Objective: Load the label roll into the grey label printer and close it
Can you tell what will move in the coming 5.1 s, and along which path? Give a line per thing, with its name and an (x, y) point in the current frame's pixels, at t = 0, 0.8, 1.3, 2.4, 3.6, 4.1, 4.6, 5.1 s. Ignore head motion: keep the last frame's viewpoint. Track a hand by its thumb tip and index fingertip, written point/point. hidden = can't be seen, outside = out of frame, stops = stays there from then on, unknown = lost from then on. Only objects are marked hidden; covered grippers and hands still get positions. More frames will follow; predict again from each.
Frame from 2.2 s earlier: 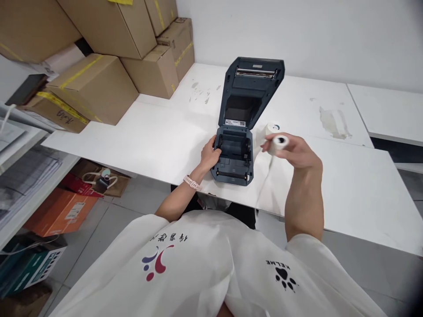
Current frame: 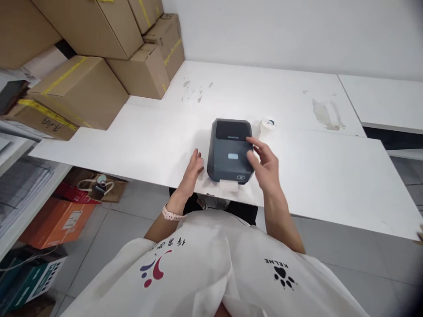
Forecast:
grey label printer with hinged lid: (231, 151) (231, 150) (231, 150) (235, 145) (233, 123) stops
small narrow white label roll: hidden hidden hidden hidden (246, 156) (276, 155) stops
large wide white label roll: (267, 127) (267, 127) (267, 127) (267, 127) (267, 127) (267, 127) (271, 127) (228, 143)
left hand: (203, 158)/(198, 148) (222, 166)/(213, 152) (230, 184)/(222, 197) (202, 154)/(210, 144) (213, 152)/(217, 137) (214, 152)/(215, 136) (213, 152)/(217, 137) (212, 152)/(217, 139)
right hand: (252, 149)/(247, 137) (244, 165)/(248, 153) (244, 165)/(247, 153) (267, 145)/(258, 134) (249, 161)/(236, 152) (276, 154)/(274, 147) (264, 130)/(263, 127) (227, 155)/(226, 144)

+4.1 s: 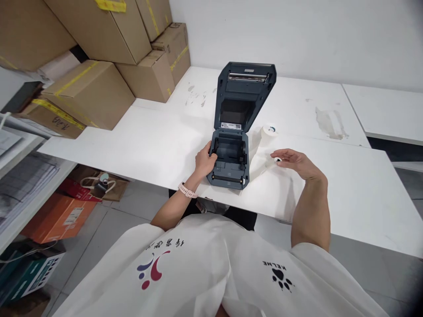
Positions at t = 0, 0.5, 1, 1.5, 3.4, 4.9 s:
grey label printer with hinged lid: (234, 129) (233, 128) (233, 126) (233, 128) (231, 155) (230, 155)
large wide white label roll: (268, 135) (271, 134) (228, 148) (228, 150) hidden hidden
left hand: (214, 156)/(216, 140) (213, 156)/(218, 141) (212, 156)/(218, 144) (215, 154)/(218, 140) (220, 168)/(216, 155) (205, 174)/(205, 162)
right hand: (276, 161)/(274, 153) (265, 136)/(264, 133) (227, 160)/(227, 149) (221, 180)/(217, 165) (240, 172)/(243, 158) (232, 164)/(252, 145)

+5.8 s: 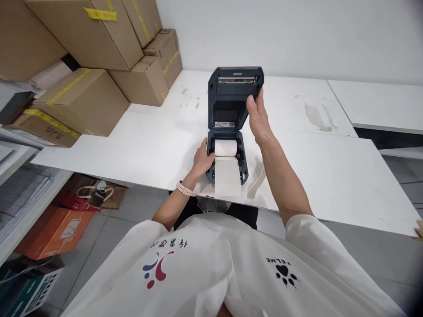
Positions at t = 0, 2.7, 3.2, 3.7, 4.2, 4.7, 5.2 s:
grey label printer with hinged lid: (229, 126) (227, 126) (228, 125) (227, 125) (227, 152) stops
left hand: (214, 153)/(207, 136) (211, 154)/(213, 137) (217, 151)/(209, 135) (225, 172)/(206, 154) (208, 159)/(204, 153) (216, 164)/(210, 155) (223, 184)/(221, 198)
right hand: (249, 99)/(256, 78) (221, 159)/(214, 155) (224, 178)/(218, 172) (265, 72)/(247, 67) (237, 162)/(247, 142) (237, 165)/(241, 151) (237, 166)/(241, 153)

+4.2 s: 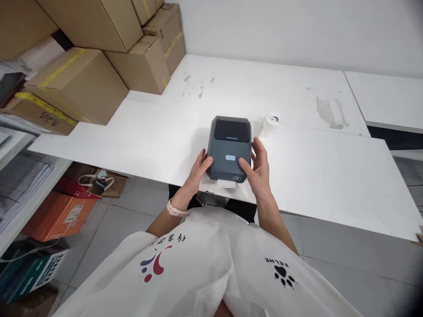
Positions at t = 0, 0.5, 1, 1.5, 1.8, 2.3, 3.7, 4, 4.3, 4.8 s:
grey label printer with hinged lid: (230, 148) (230, 147) (231, 148) (229, 148) (230, 149) (234, 125) (233, 118) stops
small narrow white label roll: (227, 148) (227, 148) (227, 148) (227, 148) (227, 148) (227, 148) (281, 151) stops
large wide white label roll: (271, 123) (271, 123) (271, 123) (271, 123) (271, 123) (271, 123) (271, 123) (271, 123) (272, 122) (228, 140)
left hand: (210, 154)/(206, 147) (218, 160)/(212, 149) (224, 181)/(221, 195) (213, 184)/(211, 190) (205, 162)/(206, 149) (219, 132)/(208, 116) (213, 149)/(210, 129) stops
right hand: (241, 159)/(253, 138) (240, 162)/(245, 147) (240, 163)/(245, 149) (231, 156)/(251, 137) (234, 156)/(252, 138) (268, 107)/(269, 85) (278, 157)/(277, 149) (283, 143)/(287, 127) (262, 126)/(267, 119) (229, 150)/(225, 138)

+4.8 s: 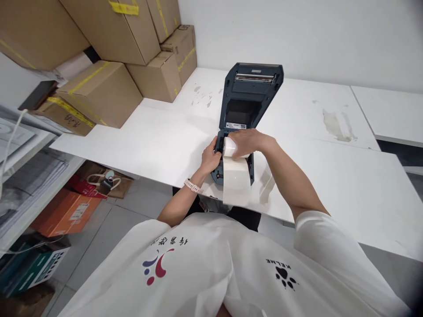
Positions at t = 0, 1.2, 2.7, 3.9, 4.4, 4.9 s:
grey label printer with hinged lid: (239, 127) (238, 128) (234, 155) (235, 156) (237, 136) (238, 128)
left hand: (218, 155)/(217, 135) (230, 171)/(217, 149) (213, 177)/(210, 180) (212, 169)/(212, 156) (218, 142)/(215, 127) (218, 156)/(219, 139)
right hand: (234, 157)/(230, 145) (243, 161)/(236, 156) (245, 169)/(251, 152) (254, 165)/(256, 152) (273, 127)/(274, 108) (228, 153)/(225, 134)

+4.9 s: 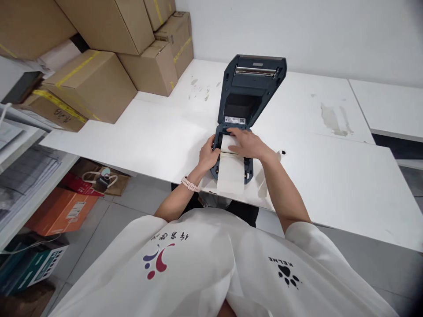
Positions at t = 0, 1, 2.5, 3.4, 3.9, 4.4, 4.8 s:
grey label printer with hinged lid: (238, 122) (237, 122) (237, 122) (238, 122) (237, 123) (236, 147) (235, 150)
small narrow white label roll: (282, 154) (282, 154) (231, 151) (231, 150) (231, 151) hidden hidden
large wide white label roll: (231, 144) (272, 136) stops
left hand: (218, 151)/(218, 134) (217, 151)/(217, 134) (225, 149)/(218, 132) (223, 150)/(218, 133) (233, 164)/(214, 141) (202, 153)/(202, 144) (228, 159)/(217, 145)
right hand: (228, 148)/(225, 129) (269, 145)/(270, 126) (233, 172)/(226, 168) (212, 188)/(215, 169) (294, 87)/(297, 75) (254, 148)/(248, 134) (243, 164)/(260, 145)

